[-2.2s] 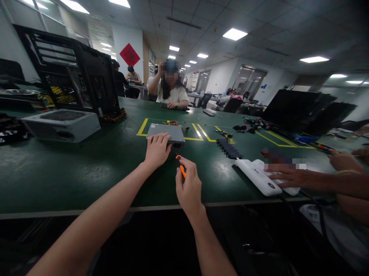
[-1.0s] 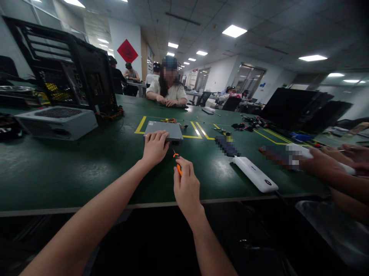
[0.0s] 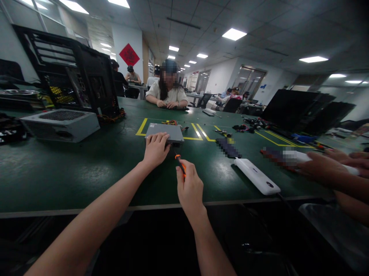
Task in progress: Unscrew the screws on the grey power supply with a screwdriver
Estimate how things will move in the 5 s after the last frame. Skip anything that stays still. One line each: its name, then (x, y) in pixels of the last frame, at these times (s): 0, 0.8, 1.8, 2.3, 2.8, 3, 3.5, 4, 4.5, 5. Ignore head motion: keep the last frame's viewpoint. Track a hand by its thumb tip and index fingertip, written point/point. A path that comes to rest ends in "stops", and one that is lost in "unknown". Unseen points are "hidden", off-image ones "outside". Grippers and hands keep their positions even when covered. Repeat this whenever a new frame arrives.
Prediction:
right hand: (179, 168)/(178, 161) (176, 171)/(174, 161) (177, 168)/(178, 160) (176, 171)/(174, 160) (175, 170)/(171, 160) (174, 168)/(173, 159) (174, 170)/(175, 159) (175, 171)/(173, 159) (174, 170)/(171, 161) (175, 171)/(176, 160)

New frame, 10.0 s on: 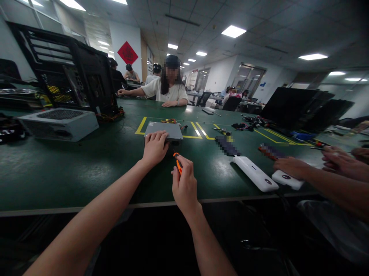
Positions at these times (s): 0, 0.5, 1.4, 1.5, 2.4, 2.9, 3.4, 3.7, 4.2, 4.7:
orange and black screwdriver: (178, 162) (178, 162) (175, 163) (174, 163) (175, 162) (175, 163) (174, 161) (171, 163) (175, 161) (178, 161)
right hand: (178, 168)/(177, 157) (177, 167)/(176, 160) (172, 168)/(172, 160) (173, 170)/(171, 160) (173, 167)/(172, 158) (173, 167)/(172, 158) (171, 166)/(171, 156) (169, 169)/(165, 160) (173, 166)/(171, 158) (176, 164)/(173, 160)

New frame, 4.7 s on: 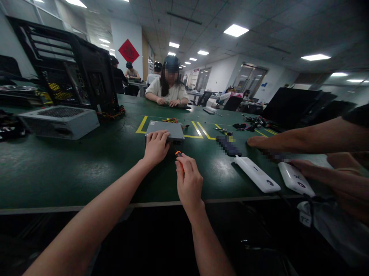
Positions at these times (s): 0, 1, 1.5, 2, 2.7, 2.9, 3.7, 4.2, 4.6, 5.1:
orange and black screwdriver: (180, 161) (178, 161) (176, 162) (177, 161) (179, 160) (178, 161) (194, 161) (194, 164) (195, 165) (196, 167)
left hand: (169, 142)/(171, 134) (169, 142)/(171, 134) (169, 142)/(171, 134) (169, 142)/(171, 134) (169, 142)/(171, 133) (169, 142)/(171, 134) (169, 142)/(172, 133) (172, 155)/(172, 156) (173, 156)/(173, 156) (175, 152)/(175, 152)
right hand: (178, 163)/(174, 160) (177, 167)/(177, 156) (174, 167)/(174, 157) (173, 166)/(175, 158) (176, 163)/(177, 156) (175, 167)/(176, 154) (194, 167)/(197, 162) (195, 166)/(196, 162) (196, 166)/(197, 163) (198, 168)/(200, 165)

